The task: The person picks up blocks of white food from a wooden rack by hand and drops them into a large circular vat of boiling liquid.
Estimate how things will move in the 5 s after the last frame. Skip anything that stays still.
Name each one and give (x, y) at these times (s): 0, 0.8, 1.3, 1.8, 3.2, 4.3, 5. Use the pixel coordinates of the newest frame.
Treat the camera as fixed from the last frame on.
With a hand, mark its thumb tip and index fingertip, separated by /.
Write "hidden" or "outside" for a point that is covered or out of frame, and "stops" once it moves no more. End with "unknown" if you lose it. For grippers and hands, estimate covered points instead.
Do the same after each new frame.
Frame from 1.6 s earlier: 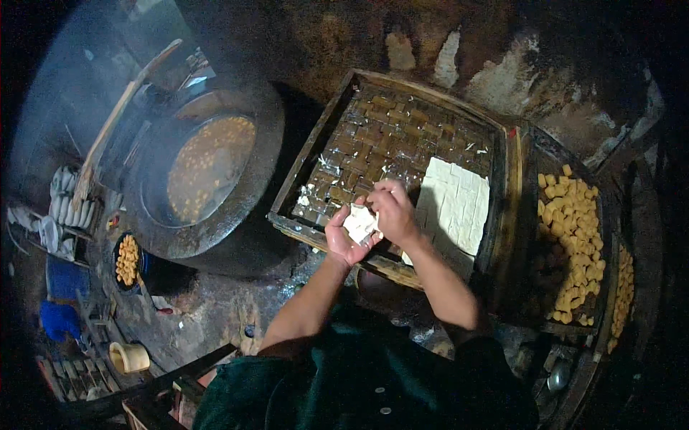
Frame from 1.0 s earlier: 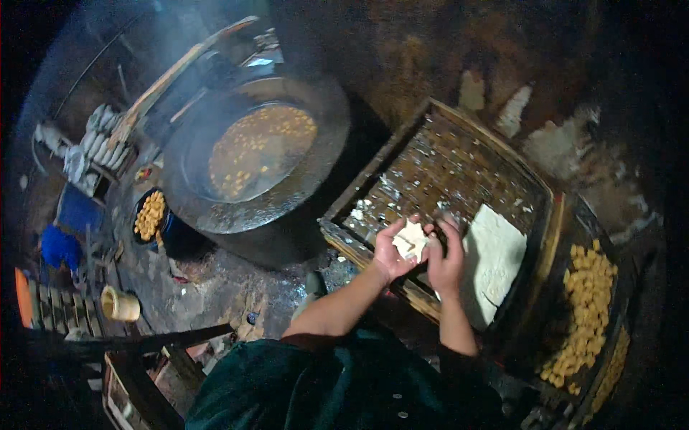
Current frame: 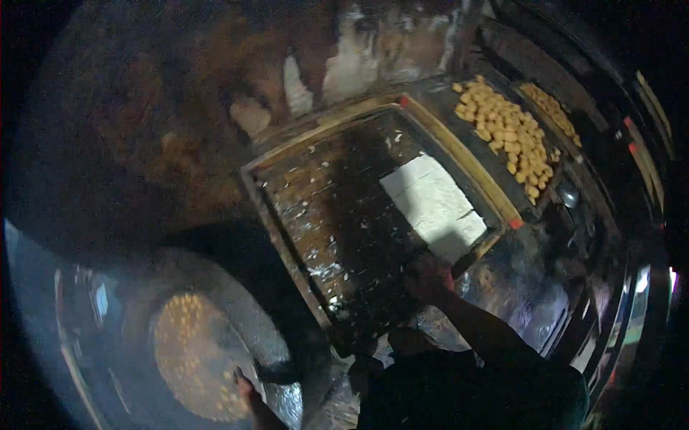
handful of white tofu blocks: hidden hidden hidden hidden (381, 248) (391, 268) (399, 276)
left hand: (240, 366)/(241, 367) (330, 318)/(288, 310) (331, 319)/(291, 304) (336, 315)/(292, 304) (370, 238)/(381, 229) (374, 258)/(390, 255) (385, 266)/(398, 263)
right hand: (413, 279)/(420, 268) (414, 176)/(420, 168) (419, 176)/(422, 173) (410, 169)/(414, 168) (392, 250)/(379, 237) (408, 178)/(413, 176) (424, 199)/(431, 187)

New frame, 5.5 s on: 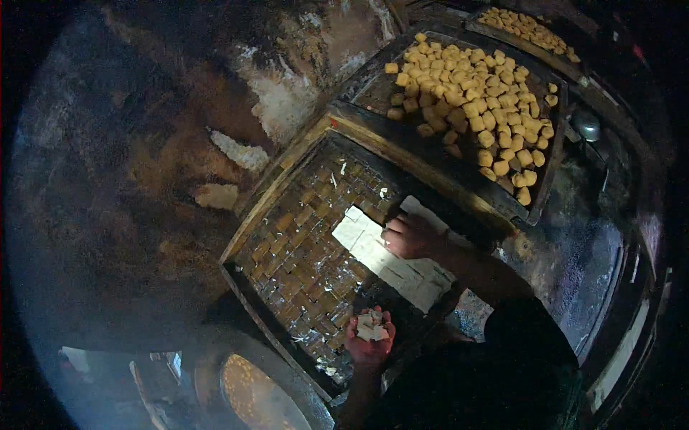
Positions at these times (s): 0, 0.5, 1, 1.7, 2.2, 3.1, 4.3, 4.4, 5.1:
handful of white tofu blocks: (371, 326) (382, 306) (374, 317) (372, 314) (363, 322) (350, 322) (355, 336) (356, 336) (357, 317)
left hand: (355, 320)/(369, 312) (362, 303)/(379, 292) (356, 311)/(369, 297) (350, 310)/(364, 295) (344, 316)/(354, 302) (326, 322)/(335, 303) (334, 333)/(344, 319) (335, 333)/(345, 319) (335, 316)/(343, 298)
right hand: (394, 243)/(396, 238) (379, 270)/(381, 265) (388, 230)/(384, 221) (405, 279)/(400, 274) (367, 317)/(360, 302) (363, 321)/(350, 308) (359, 228)/(366, 219) (361, 231)/(367, 222) (361, 282)/(359, 281)

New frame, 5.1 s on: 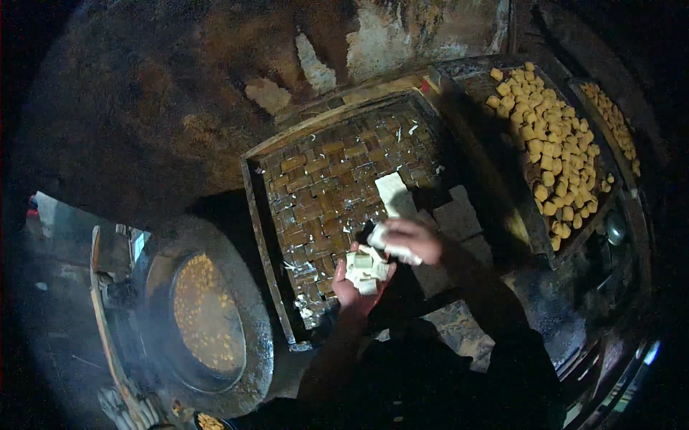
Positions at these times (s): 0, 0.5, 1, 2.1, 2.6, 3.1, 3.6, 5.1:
handful of white tofu blocks: (365, 269) (377, 274) (382, 272) (354, 285) (263, 322) (248, 330) hidden hidden
white tofu block: hidden hidden hidden (384, 233) (291, 290) (237, 329) hidden hidden
left hand: (344, 259)/(362, 244) (358, 256)/(378, 243) (362, 257)/(387, 247) (342, 273)/(359, 257) (250, 317)/(259, 296) (250, 330)/(249, 326) (259, 365)/(247, 364) (375, 305)/(362, 288)
right hand: (391, 237)/(386, 235) (389, 266)/(374, 254) (381, 248)/(378, 232) (386, 238)/(382, 224) (294, 290)/(289, 279) (239, 328)/(233, 323) (246, 351)/(236, 339) (384, 192)/(389, 183)

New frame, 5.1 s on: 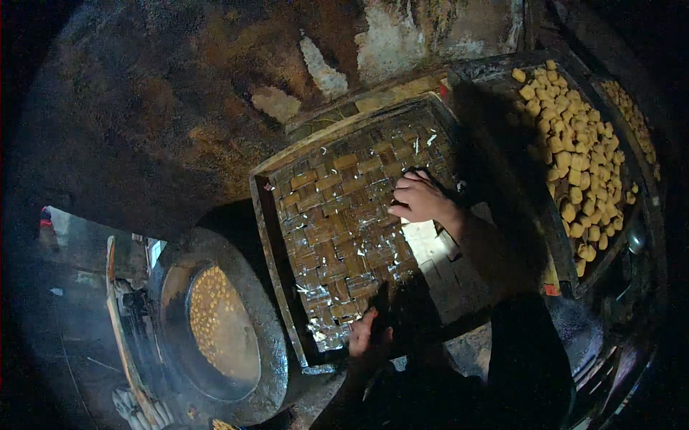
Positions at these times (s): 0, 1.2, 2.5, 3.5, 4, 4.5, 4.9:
left hand: (389, 329)/(376, 311) (394, 330)/(377, 313) (377, 289)/(395, 289) (384, 292)/(403, 292) (378, 293)/(397, 289) (373, 294)/(388, 286) (364, 295)/(385, 284)
right hand: (399, 211)/(405, 201) (403, 229)/(408, 210) (399, 239)/(404, 220) (414, 247)/(415, 229) (388, 320)/(380, 303) (417, 255)/(419, 235) (405, 257)/(405, 243)

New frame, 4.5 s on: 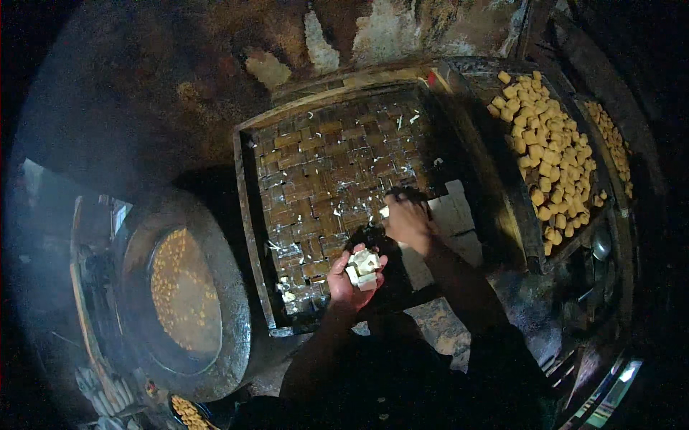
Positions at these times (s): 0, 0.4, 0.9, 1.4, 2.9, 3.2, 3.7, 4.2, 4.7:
handful of white tofu blocks: (363, 269) (359, 268) (367, 268) (378, 262) (354, 274) (356, 273) (360, 273) (342, 274) (228, 322)
small stack of white tofu blocks: hidden hidden hidden hidden (399, 219) (403, 230) (402, 240) (410, 218) (240, 298)
left hand: (348, 253)/(364, 247) (340, 253)/(361, 244) (350, 253)/(371, 245) (362, 248)/(381, 242) (333, 254)/(353, 242) (335, 255)/(355, 243) (337, 254)/(357, 242) (319, 254)/(336, 239) (212, 317)/(212, 304)
right hand: (391, 223)/(395, 204) (380, 222)/(381, 209) (418, 238)/(427, 218) (400, 274)/(397, 257) (391, 221)/(398, 214) (396, 231)/(403, 224) (398, 245)/(402, 232) (403, 218)/(402, 207) (226, 289)/(227, 285)

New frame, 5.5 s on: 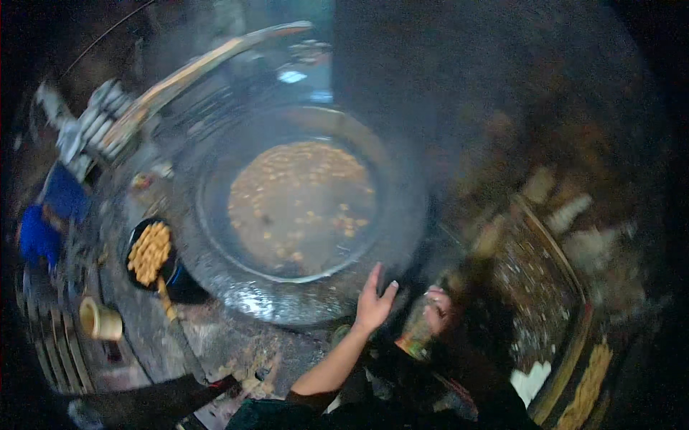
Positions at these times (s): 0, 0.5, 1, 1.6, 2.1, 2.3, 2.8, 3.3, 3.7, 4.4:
handful of white tofu blocks: hidden hidden hidden hidden hidden hidden (514, 388) (507, 377) (515, 377) (504, 367)
left hand: (396, 285)/(378, 264) (501, 390)/(501, 364) (500, 396)/(500, 378) (507, 396)/(502, 386) (507, 398)/(506, 387) (506, 398)/(505, 388) (513, 395)/(516, 385) (511, 378)/(514, 368) (518, 364)/(523, 362) (503, 353)/(513, 354)
right hand: (430, 306)/(431, 291) (519, 390)/(529, 381) (512, 374)/(518, 358) (509, 375)/(512, 366) (511, 372)/(514, 364) (510, 376)/(514, 366) (510, 378)/(513, 364) (521, 362)/(524, 355) (524, 370)/(531, 362) (501, 383)/(504, 375)

